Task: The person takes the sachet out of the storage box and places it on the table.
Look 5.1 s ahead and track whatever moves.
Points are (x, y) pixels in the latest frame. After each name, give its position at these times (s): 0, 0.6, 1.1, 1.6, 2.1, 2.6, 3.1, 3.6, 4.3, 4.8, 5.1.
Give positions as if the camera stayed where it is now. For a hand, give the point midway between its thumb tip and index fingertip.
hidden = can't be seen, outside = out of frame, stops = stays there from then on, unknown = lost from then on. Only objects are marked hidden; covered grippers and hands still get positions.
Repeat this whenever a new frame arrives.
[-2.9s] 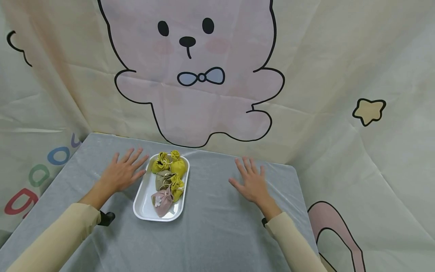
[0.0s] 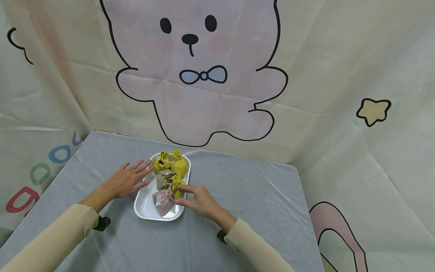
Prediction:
pink drawstring sachet: (163, 202) (163, 202) (163, 202) (163, 202) (163, 202) (161, 203) (164, 203) (164, 198) (174, 187) (195, 179) (204, 174)
right hand: (177, 197) (171, 199) (169, 195) (167, 194) (169, 193) (166, 193) (166, 193) (167, 188) (182, 176) (201, 168) (210, 164)

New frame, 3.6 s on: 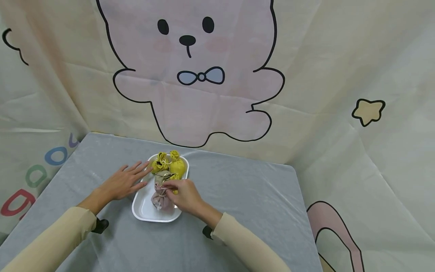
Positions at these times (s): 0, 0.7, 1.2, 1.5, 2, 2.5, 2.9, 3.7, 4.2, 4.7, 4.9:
pink drawstring sachet: (162, 199) (172, 188) (194, 179) (202, 175) (209, 176) (210, 179) (211, 179) (212, 177) stops
right hand: (165, 189) (180, 177) (199, 168) (208, 165) (216, 165) (217, 167) (218, 166) (198, 166) (184, 172) (176, 178) (175, 178)

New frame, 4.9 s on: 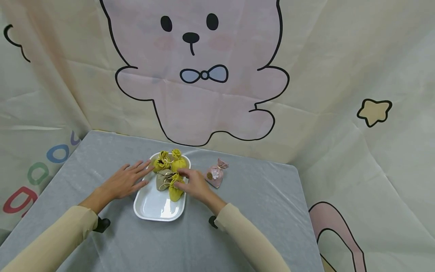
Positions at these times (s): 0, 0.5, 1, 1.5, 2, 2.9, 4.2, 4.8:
yellow drawstring sachet: (175, 190) (175, 189) (175, 189) (175, 190) (175, 190) (177, 186) (205, 188) (208, 192)
right hand: (177, 178) (176, 179) (175, 180) (174, 182) (175, 182) (178, 175) (208, 177) (214, 185)

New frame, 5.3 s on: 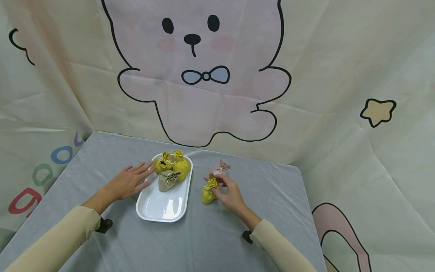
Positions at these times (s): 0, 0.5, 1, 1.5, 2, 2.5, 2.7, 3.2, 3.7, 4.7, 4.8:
right hand: (216, 184) (208, 176) (193, 172) (183, 173) (179, 174) (176, 174) (176, 175) (174, 175) (172, 177) stops

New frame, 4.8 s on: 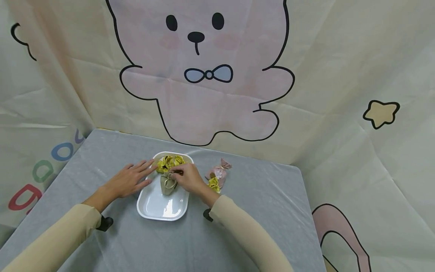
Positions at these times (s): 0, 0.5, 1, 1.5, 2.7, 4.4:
grey-beige drawstring sachet: (168, 184) (174, 179) (182, 173) (195, 168) (199, 181) (197, 185)
right hand: (171, 175) (176, 168) (187, 161) (198, 159) (204, 173) (186, 160)

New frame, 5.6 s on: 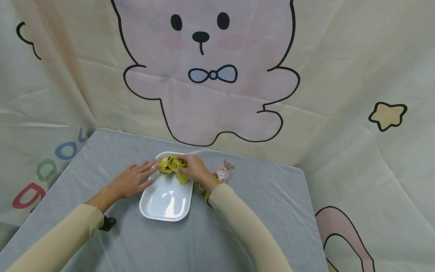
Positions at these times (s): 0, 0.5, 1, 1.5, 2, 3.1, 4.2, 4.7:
yellow drawstring sachet: (182, 172) (182, 173) (184, 173) (185, 170) (192, 161) (206, 161) (206, 164) (204, 165)
right hand: (179, 163) (182, 162) (184, 162) (187, 158) (196, 149) (212, 150) (211, 157) (203, 155)

